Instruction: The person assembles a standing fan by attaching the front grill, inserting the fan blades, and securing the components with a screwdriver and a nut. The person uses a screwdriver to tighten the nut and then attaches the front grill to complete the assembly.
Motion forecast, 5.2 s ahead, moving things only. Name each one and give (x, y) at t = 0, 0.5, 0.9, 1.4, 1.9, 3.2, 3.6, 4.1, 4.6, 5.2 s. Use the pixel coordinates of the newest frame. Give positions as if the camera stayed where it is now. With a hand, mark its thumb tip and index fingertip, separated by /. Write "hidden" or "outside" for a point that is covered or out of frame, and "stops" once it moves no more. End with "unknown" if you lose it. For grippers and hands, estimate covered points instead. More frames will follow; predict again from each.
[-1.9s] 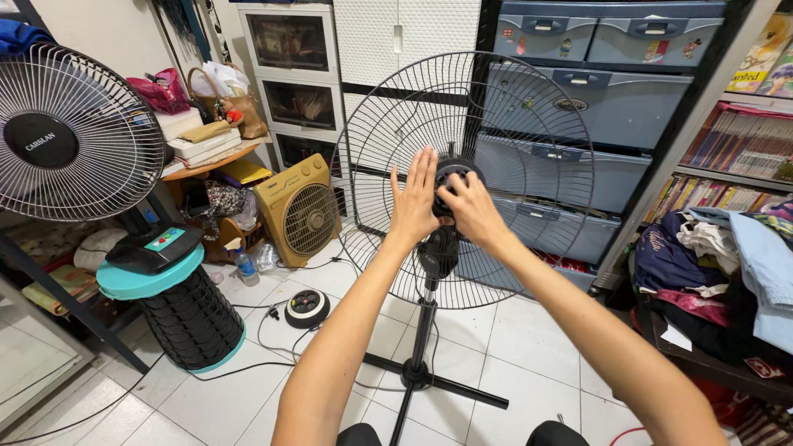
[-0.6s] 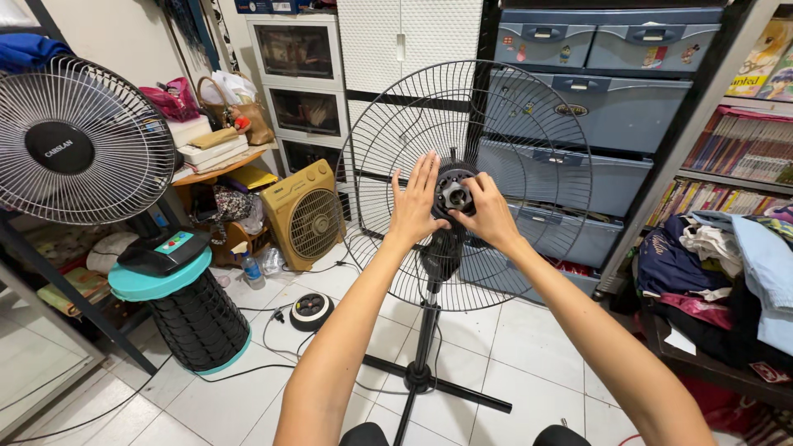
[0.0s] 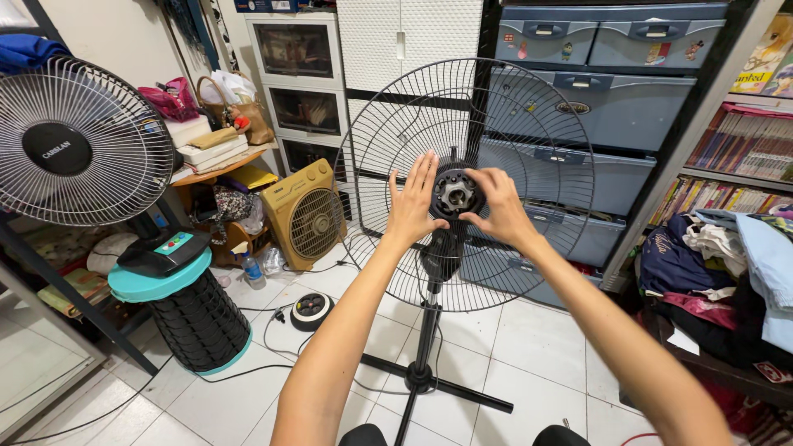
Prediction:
left hand: (449, 232)/(434, 156) (449, 230)/(435, 159) (449, 232)/(435, 158) (446, 230)/(434, 159) (447, 228)/(435, 159) (432, 207)/(425, 160) (356, 219)/(329, 176) (351, 226)/(329, 181) (370, 241)/(337, 202) (374, 256)/(376, 234)
right hand: (465, 219)/(471, 174) (442, 219)/(467, 186) (453, 213)/(453, 187) (441, 203)/(467, 190) (439, 200)/(463, 182) (454, 224)/(444, 198) (462, 216)/(449, 193) (444, 206)/(466, 183) (459, 216)/(442, 194) (459, 214)/(447, 194)

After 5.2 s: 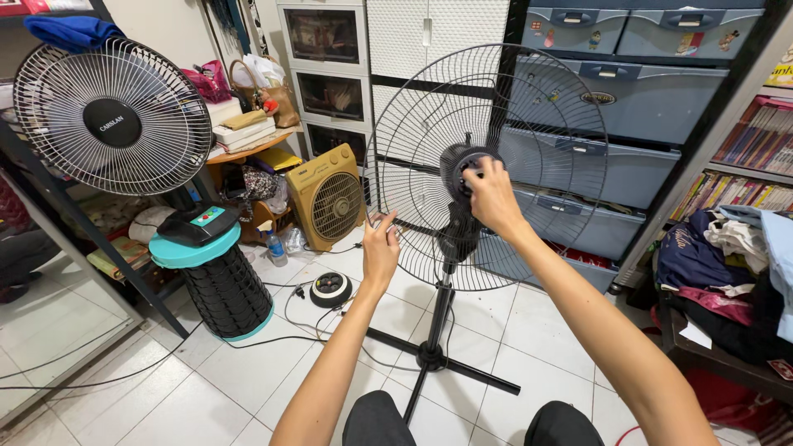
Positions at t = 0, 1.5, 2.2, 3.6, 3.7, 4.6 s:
white plastic lock nut: (473, 176) (467, 176) (466, 176) (482, 178) (489, 180) (631, 393)
left hand: (392, 229)/(394, 208) (387, 247)/(397, 219) (387, 246)/(397, 216) (391, 245)/(398, 220) (392, 244)/(400, 221) (616, 395)/(616, 384)
right hand: (474, 192)/(463, 171) (459, 194)/(476, 164) (465, 205)/(464, 179) (479, 201)/(474, 170) (487, 202)/(492, 162) (617, 410)/(631, 384)

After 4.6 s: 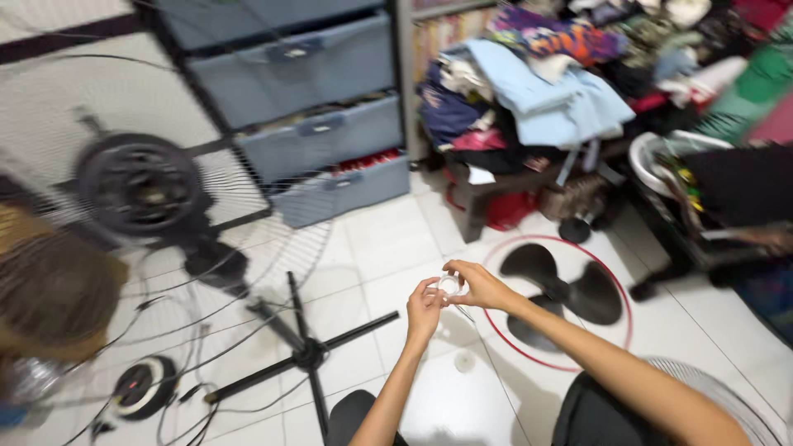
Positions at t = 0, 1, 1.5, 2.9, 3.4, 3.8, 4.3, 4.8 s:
white plastic lock nut: (449, 286) (489, 363) (452, 342) hidden (456, 328) stops
black wire rear fan grill: (143, 188) (143, 188) (143, 188) (143, 188) (143, 188) (130, 186) (170, 220) (376, 267)
left hand: (443, 289)/(439, 277) (448, 360)/(445, 347) (418, 345)/(415, 337) (423, 330)/(401, 311) (280, 382)/(251, 386) outside outside (247, 387)/(242, 359)
right hand: (448, 303)/(446, 273) (491, 360)/(493, 358) (452, 352)/(463, 341) (417, 314)/(415, 318) (342, 216)/(356, 193) (289, 132)/(287, 136) (349, 138)/(346, 145) (482, 244)/(477, 240)

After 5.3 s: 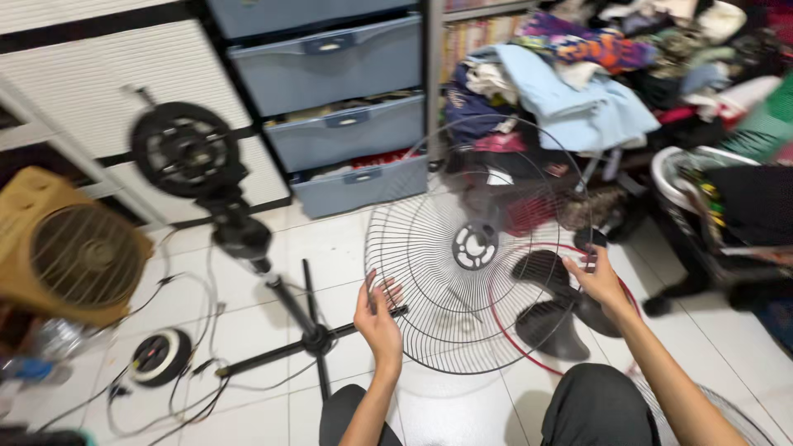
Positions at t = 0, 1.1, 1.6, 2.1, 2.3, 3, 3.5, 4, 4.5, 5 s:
black wire rear fan grill: (475, 245) (655, 388) outside outside outside (626, 360) stops
slim metal screwdriver: (461, 301) (461, 301) (461, 301) (461, 301) (461, 301) (461, 301) (461, 301) (461, 301) (460, 292) (487, 322)
left hand: (377, 287)/(377, 271) (549, 341)/(547, 333) (600, 393)/(612, 377) (615, 400)/(615, 380) (613, 398)/(595, 362) (532, 327)/(534, 305) (402, 324)/(399, 313) (424, 328)/(418, 310) (440, 329)/(435, 309) (449, 328)/(444, 307)
right hand: (567, 260)/(584, 245) outside outside outside outside (631, 358)/(632, 333) (489, 316)/(484, 294) (472, 321)/(463, 302) (472, 313)/(470, 307) (485, 340)/(493, 324)

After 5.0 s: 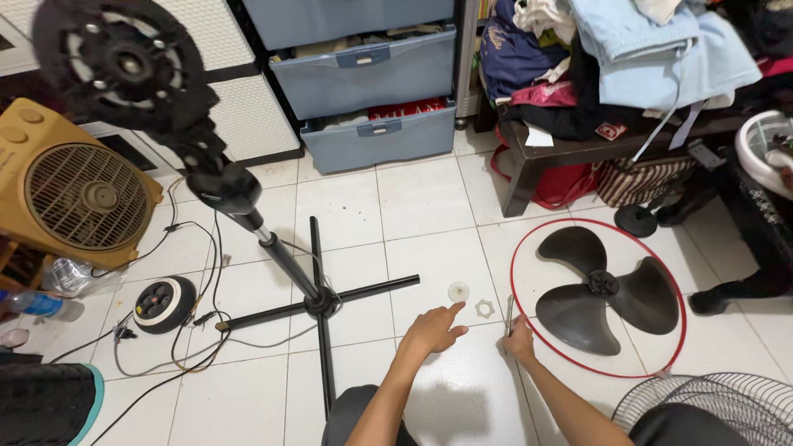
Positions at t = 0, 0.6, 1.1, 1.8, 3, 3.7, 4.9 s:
slim metal screwdriver: (509, 317) (463, 274) (375, 303) (360, 205) (199, 88) (191, 86) (177, 82)
left hand: (466, 329)/(462, 303) (424, 301)/(439, 299) (333, 328)/(349, 326) (264, 186)/(232, 137) outside/(63, 10) (4, 4)/(57, 7) outside/(52, 5)
right hand: (504, 336)/(515, 319) (442, 295)/(449, 278) (375, 304)/(368, 303) (376, 213)/(369, 200) (224, 103)/(221, 93) (212, 97)/(207, 84) (188, 88)/(185, 77)

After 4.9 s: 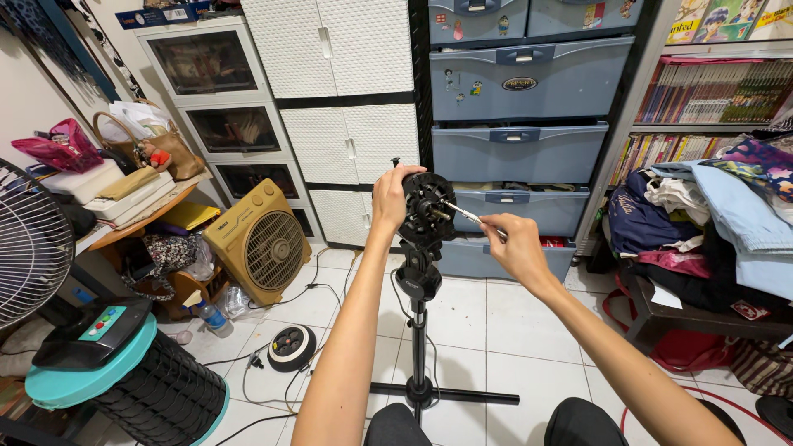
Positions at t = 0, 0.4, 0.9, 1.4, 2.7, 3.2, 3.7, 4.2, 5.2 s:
slim metal screwdriver: (473, 218) (464, 207) (462, 204) (454, 202) (453, 198) (480, 196) (470, 206) (463, 216) (466, 213)
left hand: (398, 164)/(422, 171) (403, 165)/(422, 173) (406, 170)/(422, 172) (405, 169)/(421, 172) (449, 207)/(452, 196) (456, 204)/(464, 194) (448, 167)/(450, 164) (429, 162)/(438, 177) (429, 162)/(438, 176)
right hand: (482, 224)/(479, 217) (480, 207)/(487, 215) (474, 205)/(486, 211) (478, 214)/(479, 210) (481, 213)/(467, 197) (486, 193)/(507, 166) (496, 216)/(490, 207) (481, 236)/(477, 227) (480, 232)/(481, 213)

